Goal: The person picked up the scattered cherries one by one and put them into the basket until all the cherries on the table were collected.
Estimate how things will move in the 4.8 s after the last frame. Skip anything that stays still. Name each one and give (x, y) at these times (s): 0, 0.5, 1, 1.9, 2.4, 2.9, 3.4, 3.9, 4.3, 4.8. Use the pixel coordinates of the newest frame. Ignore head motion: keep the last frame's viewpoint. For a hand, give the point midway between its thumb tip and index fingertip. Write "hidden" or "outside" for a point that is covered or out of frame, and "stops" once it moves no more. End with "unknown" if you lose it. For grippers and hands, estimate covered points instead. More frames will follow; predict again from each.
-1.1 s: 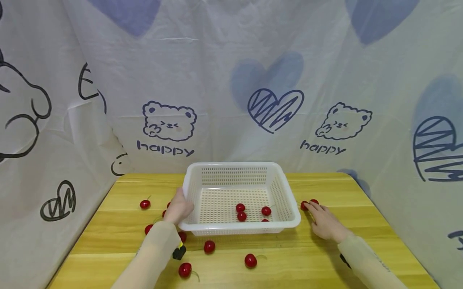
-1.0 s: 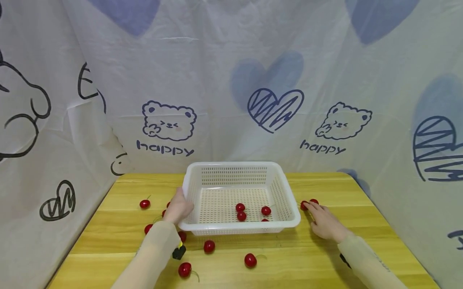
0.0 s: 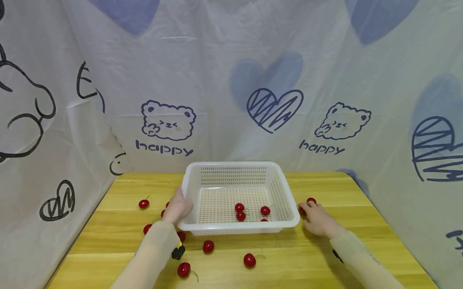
red cherry: (302, 211) (304, 217) (305, 220) (303, 199) (287, 190) (270, 194) (262, 198) (261, 202) (258, 215) (258, 215)
right hand: (295, 209) (294, 214) (295, 219) (295, 197) (280, 188) (265, 193) (259, 197) (258, 198) (259, 199) (265, 196)

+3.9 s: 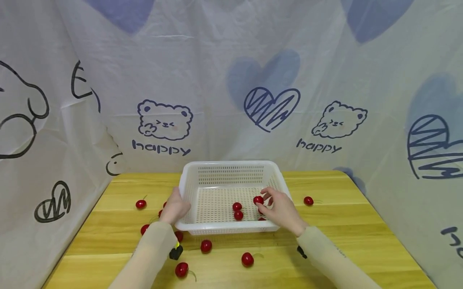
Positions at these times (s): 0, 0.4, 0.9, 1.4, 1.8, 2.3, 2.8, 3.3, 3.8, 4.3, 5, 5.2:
red cherry: (258, 201) (255, 215) stops
right hand: (255, 197) (257, 198) (262, 195) (277, 194) (289, 196) (301, 197) (305, 199) (303, 200) (298, 202) stops

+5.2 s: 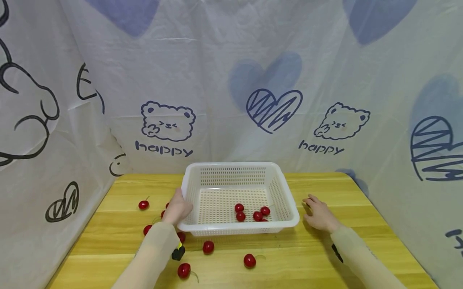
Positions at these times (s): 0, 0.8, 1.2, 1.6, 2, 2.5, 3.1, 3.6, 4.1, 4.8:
red cherry: (308, 205) (309, 212) (311, 217) (311, 219) (310, 217) (308, 208) (302, 193) (282, 196) (262, 200) (250, 208)
right hand: (298, 204) (299, 210) (301, 215) (301, 218) (300, 216) (298, 205) (291, 190) (273, 193) (255, 197) (251, 196)

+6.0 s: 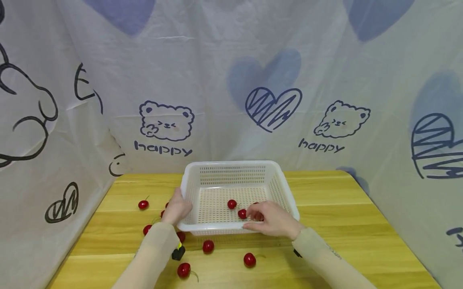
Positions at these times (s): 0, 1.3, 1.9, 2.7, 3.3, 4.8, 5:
white plastic basket: (239, 197) (265, 197) (265, 197) (266, 197) (266, 197) (262, 197) (259, 197)
red cherry: (256, 205) (282, 206) (282, 206) (283, 204) (283, 205) (280, 205) (278, 205)
left hand: (187, 195) (214, 194) (191, 190) (200, 249) (197, 270) (189, 270) (188, 269)
right hand: (243, 219) (267, 225) (269, 224) (270, 223) (270, 223) (267, 223) (264, 223)

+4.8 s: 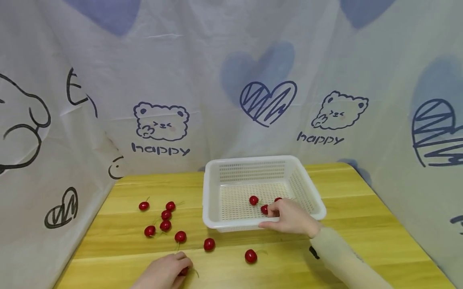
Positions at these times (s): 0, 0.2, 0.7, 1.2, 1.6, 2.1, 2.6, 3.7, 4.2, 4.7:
red cherry: (184, 271) (182, 269) (182, 246) (197, 214) (215, 207) (230, 210) (240, 210) (249, 183) (246, 184) (250, 183)
left hand: (190, 269) (188, 267) (190, 243) (204, 210) (221, 202) (234, 203) (243, 202) (218, 202) (199, 201) (207, 201)
right hand: (266, 219) (263, 219) (262, 220) (261, 220) (261, 220) (261, 221) (261, 221) (259, 220) (299, 180) (308, 187)

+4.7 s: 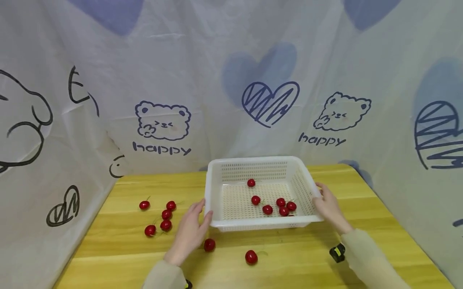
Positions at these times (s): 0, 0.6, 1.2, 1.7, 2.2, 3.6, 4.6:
white plastic basket: (262, 193) (273, 190) stops
red cherry: (251, 183) (261, 180) stops
left hand: (208, 201) (219, 200) (244, 212) (267, 257) (259, 265) (254, 274) (255, 263)

